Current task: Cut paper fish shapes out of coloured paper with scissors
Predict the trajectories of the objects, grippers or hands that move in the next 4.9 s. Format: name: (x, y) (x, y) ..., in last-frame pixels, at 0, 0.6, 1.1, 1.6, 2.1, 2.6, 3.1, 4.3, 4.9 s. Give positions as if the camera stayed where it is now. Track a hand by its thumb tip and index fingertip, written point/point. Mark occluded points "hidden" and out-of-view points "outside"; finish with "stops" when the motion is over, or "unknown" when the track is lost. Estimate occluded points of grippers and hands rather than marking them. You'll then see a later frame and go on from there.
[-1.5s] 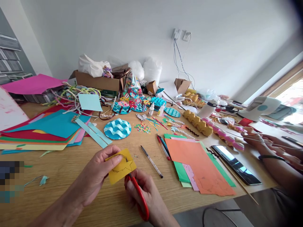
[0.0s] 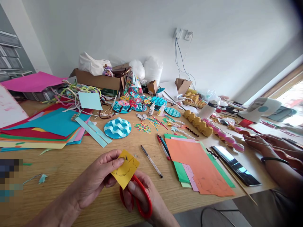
yellow paper with fish drawing: (125, 169) (127, 170) (129, 171) (128, 172) (128, 174) (128, 176) (127, 178) (125, 181) (124, 182)
red-handled scissors: (134, 192) (137, 193) (138, 193) (139, 194) (140, 196) (142, 197) (143, 199) stops
left hand: (127, 159)/(127, 162) (128, 159)/(128, 164) (128, 160)/(127, 167) (128, 161)/(127, 169) (129, 162)/(128, 169) (129, 164)/(128, 171) (131, 167)/(131, 172) (130, 169)/(127, 175) (132, 170)/(127, 177)
right hand: (127, 179)/(120, 190) (122, 177)/(118, 185) (122, 180)/(121, 186) (123, 177)/(126, 186) (126, 179)/(127, 189) (123, 185)/(131, 192) (122, 189)/(133, 195) (125, 189)/(135, 196) (126, 190)/(137, 197)

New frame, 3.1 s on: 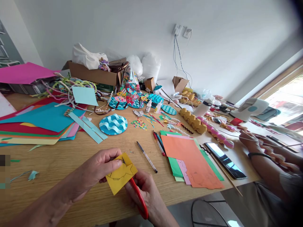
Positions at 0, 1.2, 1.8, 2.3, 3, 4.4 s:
yellow paper with fish drawing: (122, 173) (120, 176) (119, 177) (116, 170) (118, 163) (118, 161)
red-handled scissors: (137, 193) (138, 193) (138, 194) (138, 192) (135, 189) (131, 190)
left hand: (126, 162)/(127, 167) (125, 164)/(122, 171) (127, 166)/(122, 173) (123, 154)/(116, 162) (125, 153)/(121, 154) (123, 151)/(119, 157)
right hand: (117, 184)/(128, 190) (120, 184)/(130, 190) (121, 185)/(132, 191) (121, 182)/(131, 188) (126, 175)/(125, 183) (124, 179)/(124, 187)

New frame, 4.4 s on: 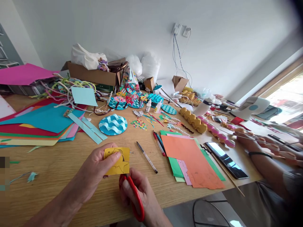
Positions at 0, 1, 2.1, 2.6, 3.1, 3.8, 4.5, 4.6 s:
yellow paper with fish drawing: (117, 162) (114, 162) (119, 165) (118, 166) (118, 166) (117, 169) (116, 172) (115, 173)
red-handled scissors: (131, 192) (133, 191) stops
left hand: (123, 152)/(119, 158) (119, 153)/(115, 157) (125, 156)/(119, 162) (125, 156)/(119, 162) (123, 157)/(119, 161) (124, 159)/(118, 166) (126, 161)/(118, 170) (125, 162)/(118, 170)
right hand: (124, 180)/(124, 188) (122, 177)/(123, 191) (124, 173)/(125, 186) (124, 175)/(127, 189) (123, 177)/(128, 190) (120, 178)/(126, 189) stops

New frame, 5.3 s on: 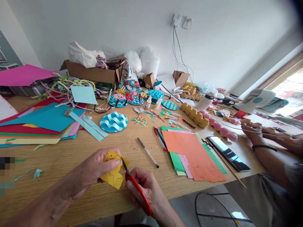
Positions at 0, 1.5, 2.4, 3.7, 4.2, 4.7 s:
yellow paper with fish drawing: (113, 171) (108, 174) (107, 175) (115, 172) stops
right hand: (123, 179)/(130, 189) (124, 188)/(135, 192) (123, 190)/(135, 193) (124, 177)/(129, 187) (124, 176)/(128, 187) (125, 179)/(129, 189)

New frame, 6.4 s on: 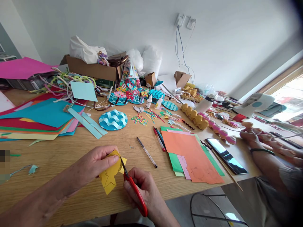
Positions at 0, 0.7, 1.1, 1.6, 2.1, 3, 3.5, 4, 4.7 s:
yellow paper with fish drawing: (109, 172) (109, 174) (109, 174) (110, 174) (109, 176) (109, 178) (110, 179) (108, 179) (102, 184)
left hand: (122, 157)/(114, 166) (124, 160)/(115, 168) (126, 161)/(115, 170) (121, 159)/(114, 167) (123, 160)/(117, 168) (123, 161)/(118, 170) (126, 163)/(117, 173) (126, 165)/(119, 175) (121, 173)/(113, 181)
right hand: (119, 180)/(128, 188) (121, 181)/(129, 188) (121, 182)/(129, 189) (121, 182)/(129, 189) (123, 180)/(129, 189) (122, 181)/(130, 189) (122, 182)/(130, 189) (121, 184)/(131, 191) (121, 187)/(131, 192)

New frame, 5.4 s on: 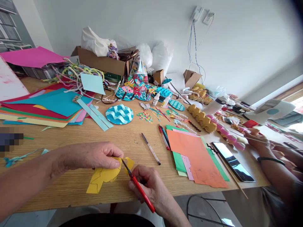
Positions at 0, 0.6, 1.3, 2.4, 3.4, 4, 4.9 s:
yellow paper with fish drawing: (104, 174) (104, 175) (105, 175) (89, 163) (106, 143) (120, 119) (109, 125)
red-handled scissors: (138, 185) (137, 186) (138, 186) (128, 177) (127, 129) (139, 123) (130, 129)
left hand: (121, 167)/(111, 171) (119, 167)/(114, 171) (119, 168)/(115, 174) (104, 158)/(94, 161) (114, 140)/(124, 118) (120, 131)/(122, 125) (120, 129)/(117, 134)
right hand: (127, 181)/(134, 188) (127, 185)/(133, 188) (127, 183)/(135, 188) (117, 178)/(127, 179) (114, 137)/(124, 130) (130, 122)/(135, 121) (119, 129)/(126, 127)

